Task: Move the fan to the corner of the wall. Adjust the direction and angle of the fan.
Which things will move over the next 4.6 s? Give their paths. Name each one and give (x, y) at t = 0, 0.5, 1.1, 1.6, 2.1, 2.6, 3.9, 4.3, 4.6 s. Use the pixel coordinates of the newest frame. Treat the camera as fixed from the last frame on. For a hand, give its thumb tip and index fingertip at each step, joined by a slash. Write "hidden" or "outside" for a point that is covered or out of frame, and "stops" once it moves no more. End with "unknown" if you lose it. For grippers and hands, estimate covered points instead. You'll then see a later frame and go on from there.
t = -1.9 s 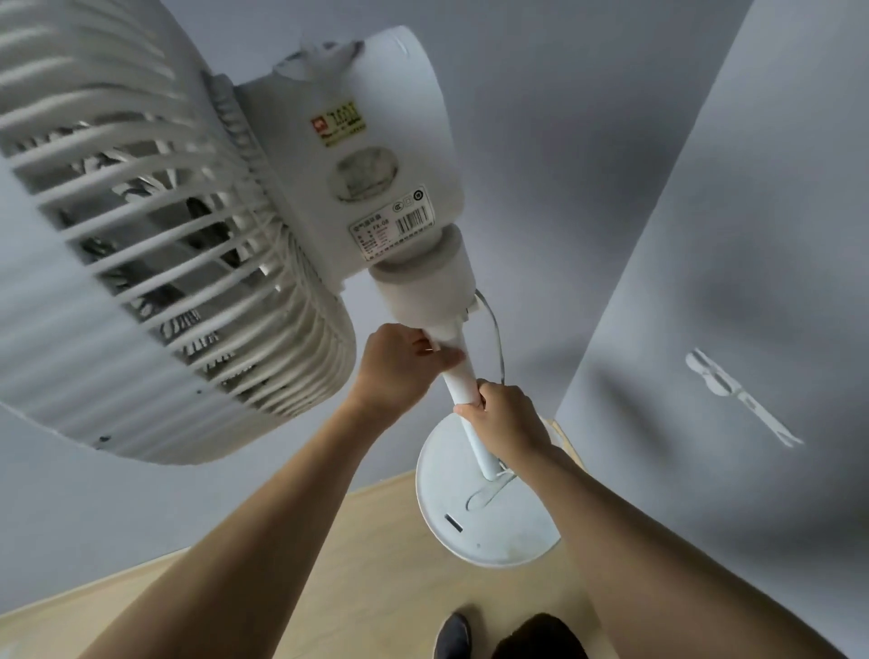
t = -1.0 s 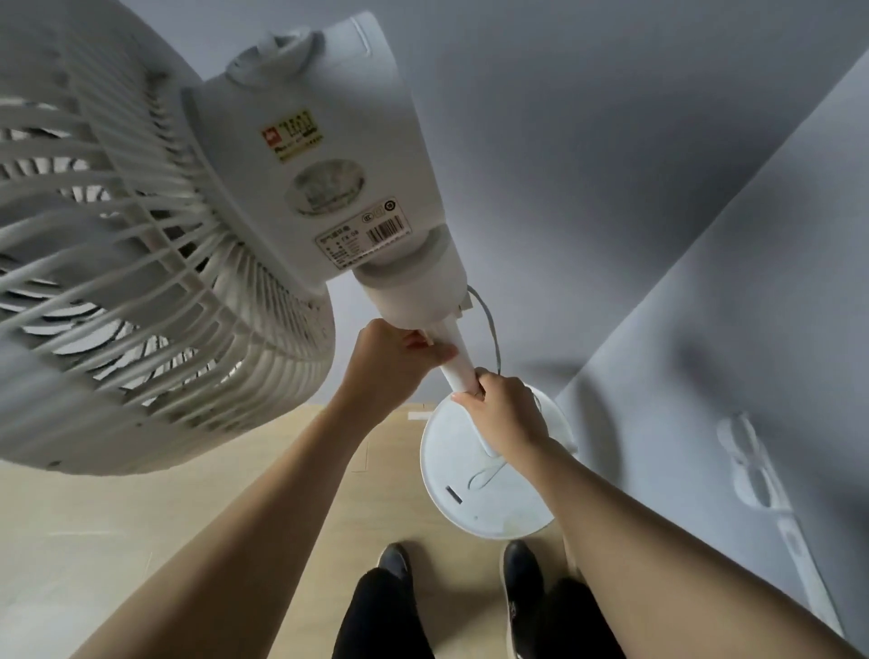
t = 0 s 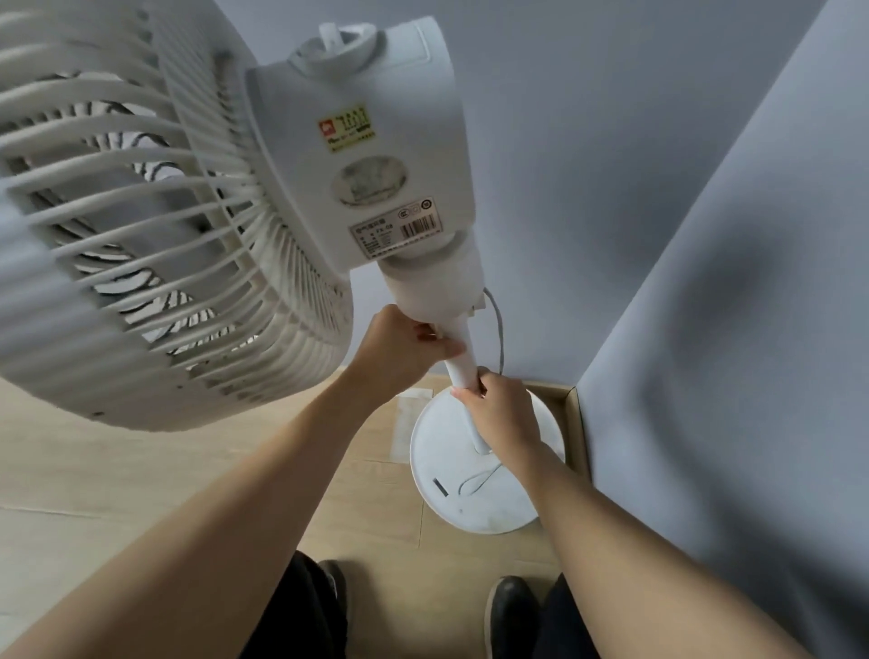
white pedestal fan: (367, 238) (429, 250) (490, 246) (522, 254) (553, 261) (520, 275) (548, 299) (541, 295) (537, 295)
white power cord: (483, 476) (493, 472) (526, 435) (550, 444) (559, 450) (548, 455) stops
left hand: (459, 348)/(447, 332) (492, 353)/(477, 354) (536, 352)/(514, 350) unknown
right hand: (455, 388)/(469, 396) (479, 392)/(488, 395) (586, 427)/(594, 429) (614, 423)/(616, 428) (597, 422)/(611, 428) (597, 380)/(588, 370) (613, 164)/(592, 189) (610, 170)/(608, 199) (633, 168)/(611, 198)

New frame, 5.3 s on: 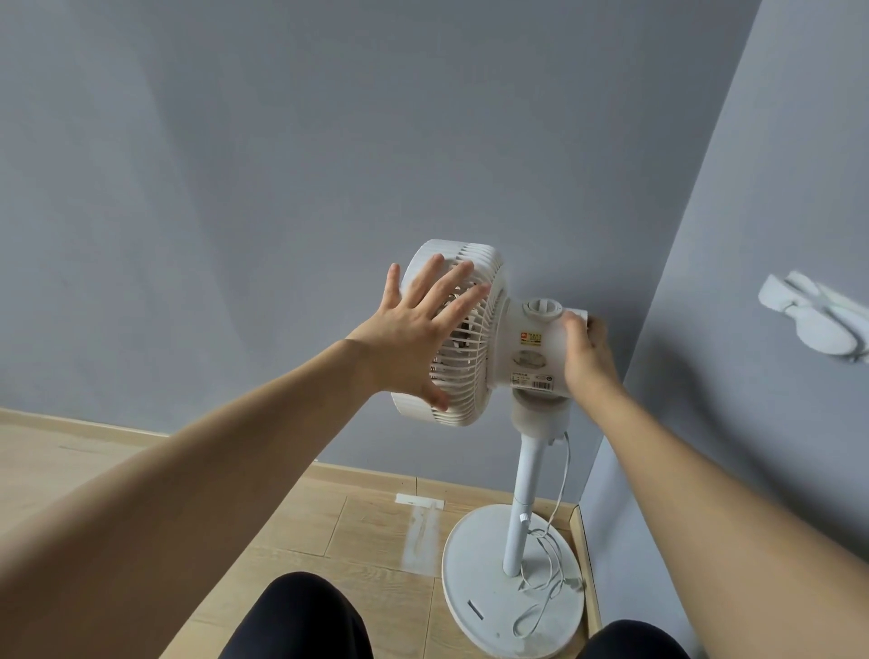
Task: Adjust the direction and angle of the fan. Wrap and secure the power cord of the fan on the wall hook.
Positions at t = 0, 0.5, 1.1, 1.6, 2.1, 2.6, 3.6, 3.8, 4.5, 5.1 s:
white pedestal fan: (513, 374) (519, 373) (553, 395) stops
white power cord: (549, 560) (549, 560) (547, 546) (614, 568) (647, 590) (660, 532) (677, 471) (673, 467) (696, 437) (636, 408)
left hand: (446, 409)/(475, 282) (489, 393)/(500, 293) (540, 415)/(570, 388) (557, 410)/(552, 398) (590, 433)/(574, 417) (626, 387)/(646, 397) (710, 337)/(712, 331) (741, 350)/(733, 354) (698, 276)/(700, 271) (748, 303)/(746, 295)
right hand: (570, 312)/(569, 322) (601, 342)/(584, 343) (552, 463)/(556, 458) (598, 452)/(599, 474) (635, 505)/(635, 520) (679, 475)/(672, 494) (762, 388)/(725, 408) (795, 376)/(760, 412) (804, 427)/(814, 520) (724, 396)/(717, 415)

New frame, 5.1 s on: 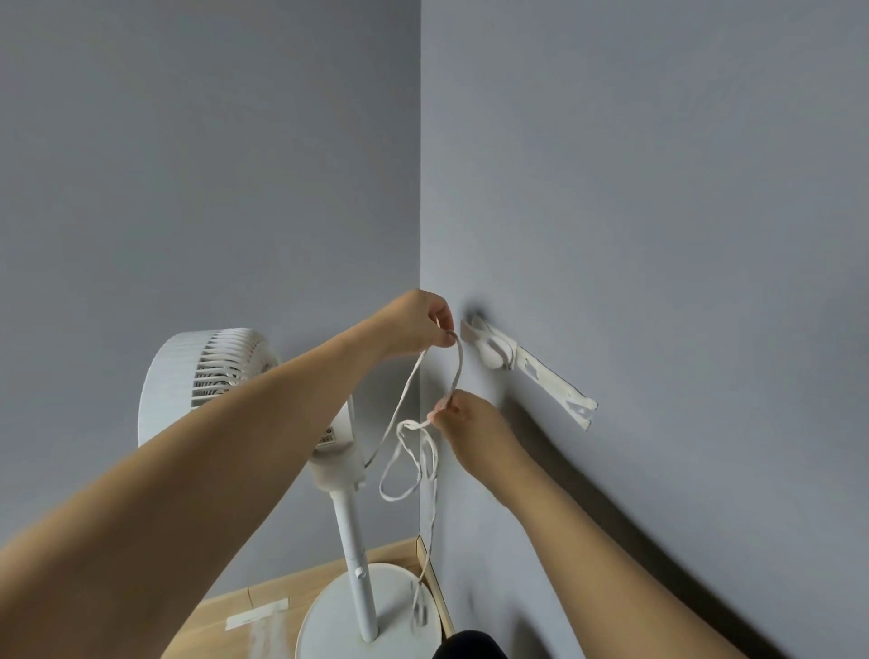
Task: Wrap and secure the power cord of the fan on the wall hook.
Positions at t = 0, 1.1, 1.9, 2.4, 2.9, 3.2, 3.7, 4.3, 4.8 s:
white power cord: (418, 435) (464, 421) (477, 475) (459, 463) (438, 433) (440, 415) (433, 388) (435, 347) (438, 323)
left hand: (451, 340)/(448, 335) (459, 322)/(464, 330) (486, 325)/(490, 327) (493, 340)/(478, 326) (492, 337)/(485, 332) (412, 344)/(414, 353) (429, 364)/(433, 363) (445, 282)/(439, 291) (439, 225)/(442, 223)
right hand: (444, 414)/(445, 429) (499, 343)/(480, 353) (511, 397)/(490, 399) (495, 414)/(476, 424) (478, 395)/(467, 415) (471, 386)/(454, 394) (459, 356)/(451, 346) (442, 369)/(446, 368) (473, 284)/(466, 288)

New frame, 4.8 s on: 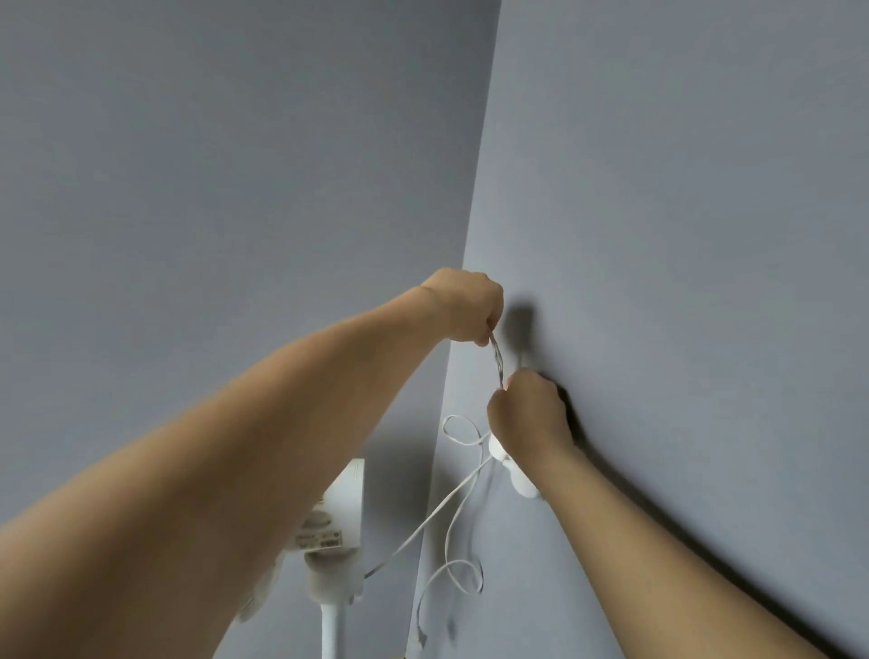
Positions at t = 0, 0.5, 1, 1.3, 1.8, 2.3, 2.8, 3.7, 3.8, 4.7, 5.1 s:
white power cord: (472, 435) (458, 415) (462, 397) (463, 289) (501, 207) (603, 490) outside (484, 579) (481, 582) (464, 511) (444, 489)
left hand: (484, 334)/(486, 332) (449, 364)/(449, 322) (448, 398)/(448, 406) (434, 262)/(441, 274) (453, 206)/(467, 212) (493, 467)/(556, 471) (547, 476)/(537, 466) (525, 464)/(512, 447) (523, 457)/(510, 444) (414, 469)/(424, 475) (419, 480)/(431, 480)
right hand: (514, 400)/(506, 403) (498, 365)/(492, 363) (495, 322)/(495, 322) (509, 292)/(511, 281) (571, 210)/(568, 215) (695, 453)/(739, 492) (602, 655)/outside (522, 518)/(509, 533) (518, 514)/(505, 529) (482, 474)/(467, 470) (471, 452)/(478, 437)

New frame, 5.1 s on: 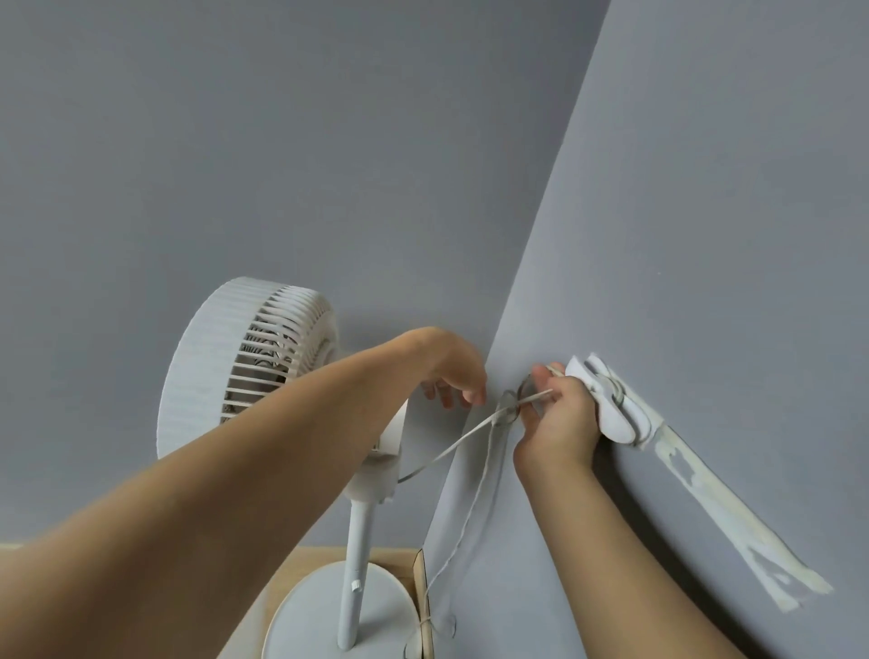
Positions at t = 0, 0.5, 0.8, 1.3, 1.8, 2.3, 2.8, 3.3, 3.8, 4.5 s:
white power cord: (500, 414) (506, 410) (463, 365) (598, 258) (587, 213) (555, 232) (627, 167) (643, 105) (552, 290) (522, 451)
left hand: (468, 399)/(481, 402) (497, 383)/(491, 387) (513, 323)/(508, 328) (572, 209)/(570, 209) (578, 118)/(563, 124) (508, 194)/(506, 214) (552, 59)/(574, 71) outside (543, 342)/(527, 376) (540, 301)/(531, 358)
right hand: (539, 379)/(550, 364) (541, 368)/(556, 353) (512, 388)/(505, 382) (596, 338)/(588, 343) (587, 287)/(566, 288) (617, 247)/(603, 242) (637, 245)/(618, 261) (649, 272)/(611, 280) (640, 303)/(619, 309) (632, 343)/(617, 343)

